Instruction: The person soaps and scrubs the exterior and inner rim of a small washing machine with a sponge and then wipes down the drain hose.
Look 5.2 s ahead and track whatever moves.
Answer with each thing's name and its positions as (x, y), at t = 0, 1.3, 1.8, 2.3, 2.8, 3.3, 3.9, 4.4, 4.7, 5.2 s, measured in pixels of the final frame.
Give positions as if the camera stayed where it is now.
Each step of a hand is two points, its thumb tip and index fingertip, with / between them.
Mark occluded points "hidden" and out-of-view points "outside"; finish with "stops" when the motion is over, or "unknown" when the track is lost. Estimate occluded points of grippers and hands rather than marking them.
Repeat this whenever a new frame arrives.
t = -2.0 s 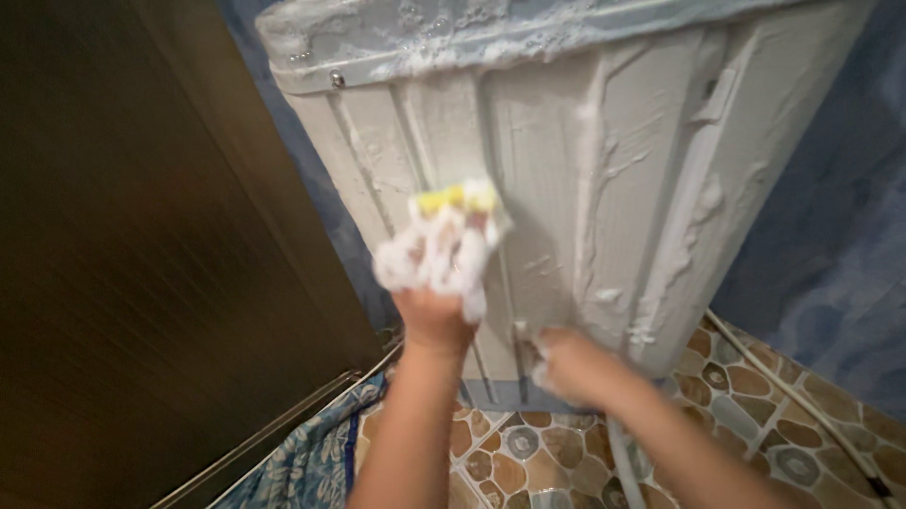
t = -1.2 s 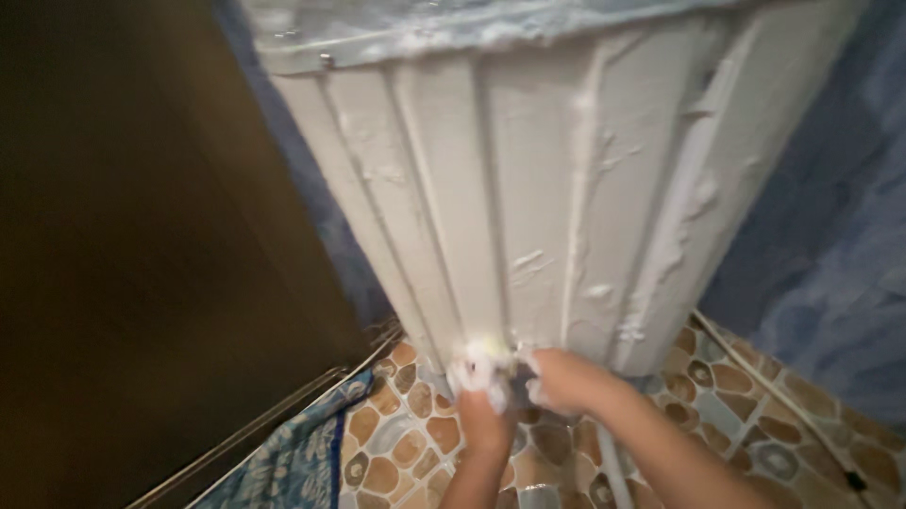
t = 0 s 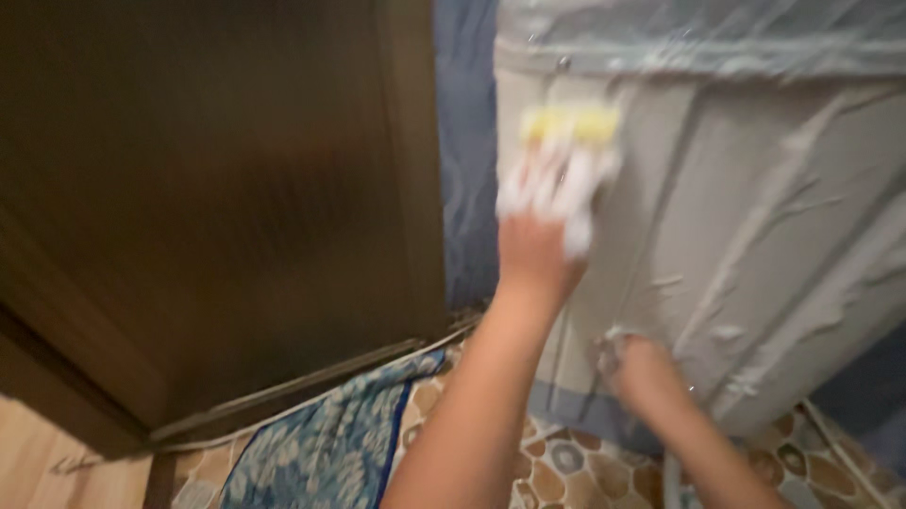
yellow and green soapy sponge: (569, 139) (549, 322) (551, 391) (559, 243) (544, 331) (520, 387) (553, 154) (544, 358) (516, 381) (532, 375)
left hand: (583, 198)/(592, 159) (563, 361)/(563, 330) (549, 403)/(549, 391) (579, 258)/(564, 247) (562, 352)/(547, 327) (531, 373)/(521, 364) (587, 186)/(581, 149) (549, 365)/(548, 341) (512, 390)/(508, 380) (538, 391)/(527, 374)
right hand: (606, 357)/(615, 351) (600, 366)/(612, 357) (598, 371)/(606, 364) (608, 384)/(611, 367) stops

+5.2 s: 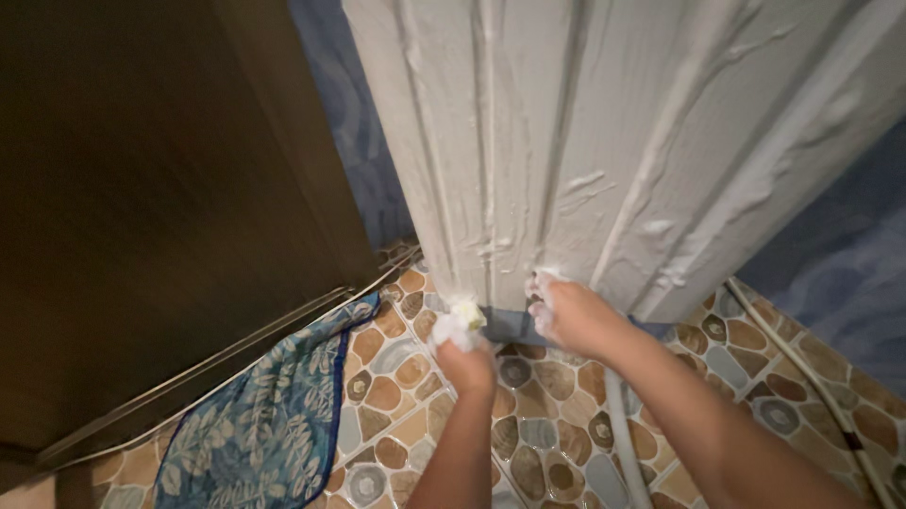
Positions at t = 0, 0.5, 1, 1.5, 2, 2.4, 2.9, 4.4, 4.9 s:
yellow and green soapy sponge: (466, 317) (468, 332) (486, 348) (499, 338) (475, 357) (494, 343) (536, 324) (604, 355) (602, 386)
white ribbed drain hose: (623, 441) (623, 441) (623, 441) (623, 441) (623, 441) (623, 441) (623, 441) (730, 431) (754, 489)
left hand: (475, 332)/(461, 317) (476, 346)/(473, 335) (499, 360)/(482, 353) (509, 354)/(501, 342) (489, 368)/(481, 366) (500, 350)/(495, 341) (548, 331)/(531, 321) (617, 353)/(624, 356) (614, 391)/(621, 396)
right hand: (535, 311)/(536, 294) (535, 315)/(536, 298) (540, 319)/(537, 297) (541, 322)/(538, 295) (542, 325)/(536, 300) (550, 327)/(536, 298) (602, 375)/(592, 370) (659, 391)/(658, 397) (637, 438)/(639, 454)

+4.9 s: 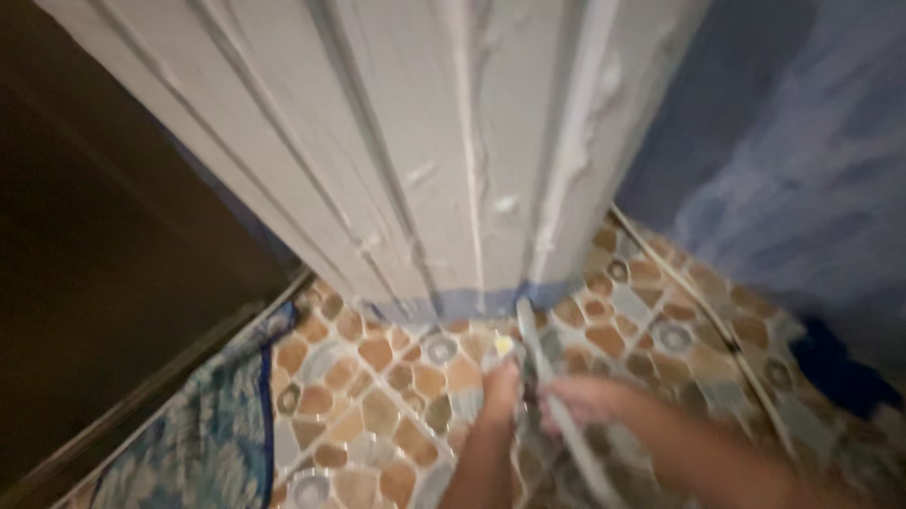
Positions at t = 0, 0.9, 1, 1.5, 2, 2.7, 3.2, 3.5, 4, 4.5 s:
yellow and green soapy sponge: (505, 348) (520, 314) (522, 321) (525, 379) (532, 327) (517, 311) (516, 375) (527, 370) (665, 385) (623, 366)
white ribbed drain hose: (565, 421) (580, 433) (599, 449) (608, 470) (611, 468) (601, 451) (607, 456) (652, 451) (714, 436) (681, 410)
left hand: (515, 350)/(524, 353) (546, 314)/(549, 320) (548, 321)/(553, 326) (570, 388)/(568, 388) (562, 349)/(551, 353) (547, 316)/(547, 317) (535, 365)/(547, 363) (549, 365)/(556, 357) (664, 405)/(665, 359) (657, 391)/(645, 346)
right hand: (535, 388)/(538, 402) (544, 410)/(538, 390) (546, 408)/(543, 390) (560, 434)/(560, 428) (561, 434)/(564, 430) (571, 439)/(567, 420) (575, 461)/(565, 436) (623, 473)/(612, 416) (623, 435)/(608, 381) (647, 394)/(623, 403)

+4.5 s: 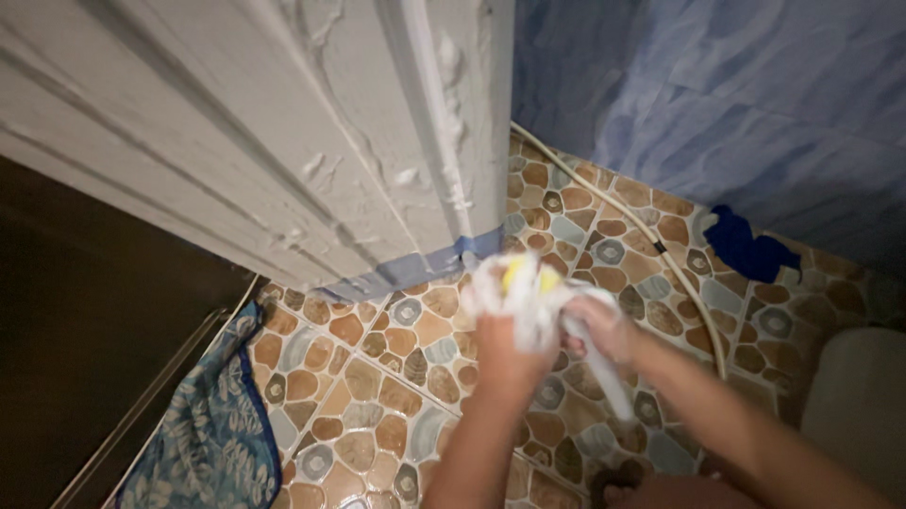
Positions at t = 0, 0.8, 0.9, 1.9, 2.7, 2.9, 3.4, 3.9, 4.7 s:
yellow and green soapy sponge: (525, 281) (507, 300) (507, 280) (519, 318) (512, 346) (494, 352) (395, 332) (427, 327) (454, 317)
white ribbed drain hose: (573, 304) (562, 291) (564, 300) (569, 297) (540, 280) (548, 287) (573, 290) (554, 325) (514, 338)
left hand: (554, 294)/(539, 260) (532, 314)/(534, 287) (536, 288)/(534, 269) (542, 337)/(524, 301) (542, 344)/(548, 351) (499, 352)/(515, 360) (406, 318)/(411, 316) (414, 303)/(429, 301) (445, 308)/(455, 306)
right hand: (566, 300)/(551, 313) (571, 278)/(560, 289) (564, 285)/(554, 295) (564, 298)/(547, 310) (520, 330)/(510, 329) (523, 386)/(504, 334) (534, 347)/(545, 325) (493, 348)/(494, 343) (498, 350)/(495, 368)

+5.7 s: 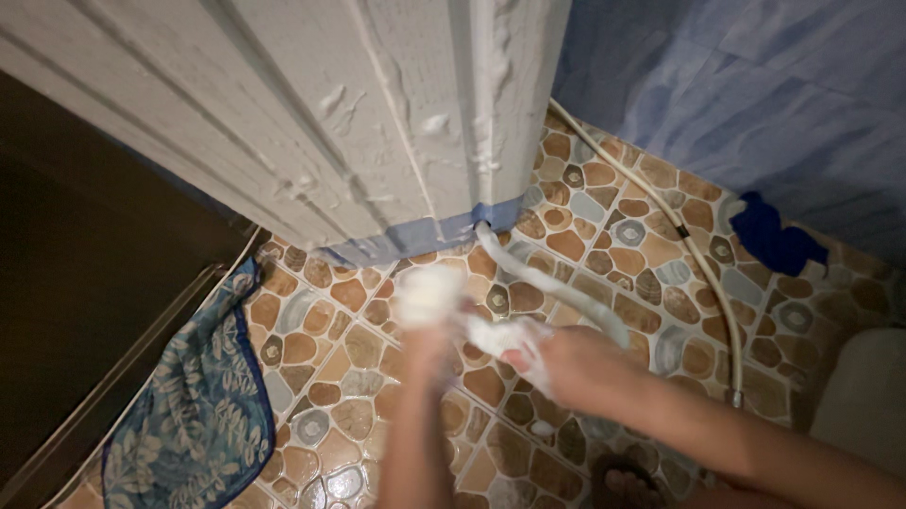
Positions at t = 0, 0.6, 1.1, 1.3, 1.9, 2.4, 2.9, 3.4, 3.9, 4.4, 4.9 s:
yellow and green soapy sponge: (430, 293) (442, 321) (448, 295) (453, 320) (438, 282) (466, 300) (528, 337) (488, 342) (482, 317) (472, 302) (505, 313)
white ribbed drain hose: (602, 320) (572, 319) (567, 316) (570, 318) (555, 314) (514, 325) (437, 356) (468, 306) (501, 298) (541, 311) (527, 321)
left hand: (457, 297)/(462, 291) (411, 304)/(446, 296) (472, 287)/(462, 285) (418, 286)/(468, 297) (461, 282)/(465, 278) (500, 287)/(471, 271) (537, 382)/(527, 368) (504, 348)/(498, 340) (468, 289)/(457, 290) (480, 269)/(463, 268) (544, 293)/(526, 275)
right hand: (512, 354)/(520, 338) (517, 349)/(514, 340) (513, 354)/(515, 344) (507, 349)/(499, 336) (527, 358)/(521, 354) (520, 340)/(520, 343) (551, 353)/(564, 370) (546, 340)/(539, 336) (504, 360)/(492, 376) (500, 349)/(503, 354) (539, 310)/(517, 306)

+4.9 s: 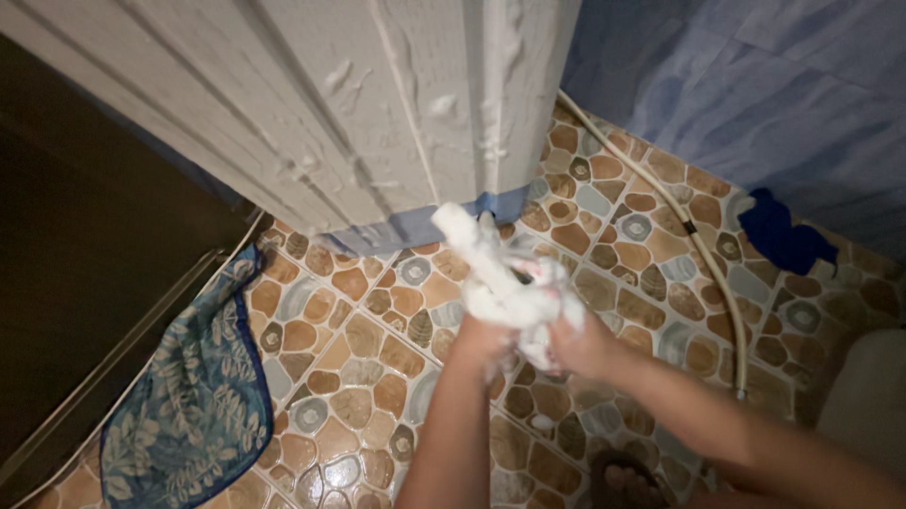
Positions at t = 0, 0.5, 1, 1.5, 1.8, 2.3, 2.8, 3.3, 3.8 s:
yellow and green soapy sponge: (510, 301) (393, 295) (441, 358) (550, 326) (571, 320) (589, 319) (485, 226) (572, 332) (524, 266)
white ribbed drain hose: (531, 311) (548, 313) (573, 365) (598, 354) (607, 359) (615, 353) (590, 363) (605, 367) (622, 361)
left hand: (550, 283)/(531, 264) (419, 262)/(405, 255) (449, 338)/(452, 327) (568, 335)/(552, 314) (566, 346)/(560, 343) (595, 344)/(593, 325) (496, 258)/(498, 253) (570, 346)/(570, 338) (527, 293)/(526, 287)
right hand: (543, 300)/(521, 296) (506, 375)/(510, 360) (566, 387)/(563, 389) (593, 361)/(592, 326) (588, 356)/(583, 341) (600, 349)/(584, 325) (595, 386)/(586, 365) (604, 395)/(593, 360) (620, 385)/(613, 369)

